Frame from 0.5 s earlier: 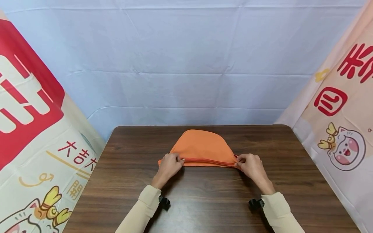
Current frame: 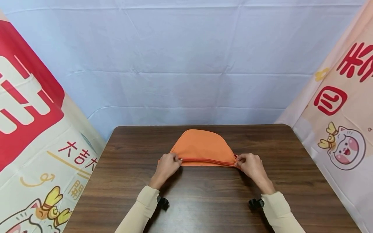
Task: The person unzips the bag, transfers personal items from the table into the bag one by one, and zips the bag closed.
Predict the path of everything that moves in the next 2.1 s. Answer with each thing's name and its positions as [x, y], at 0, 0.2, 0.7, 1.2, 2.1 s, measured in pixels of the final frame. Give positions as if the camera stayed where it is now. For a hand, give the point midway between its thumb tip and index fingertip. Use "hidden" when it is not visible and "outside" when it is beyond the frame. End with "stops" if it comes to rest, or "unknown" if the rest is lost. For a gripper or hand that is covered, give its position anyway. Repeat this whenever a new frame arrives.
left hand: [183, 162] [183, 162] [180, 162] [175, 162] [174, 162]

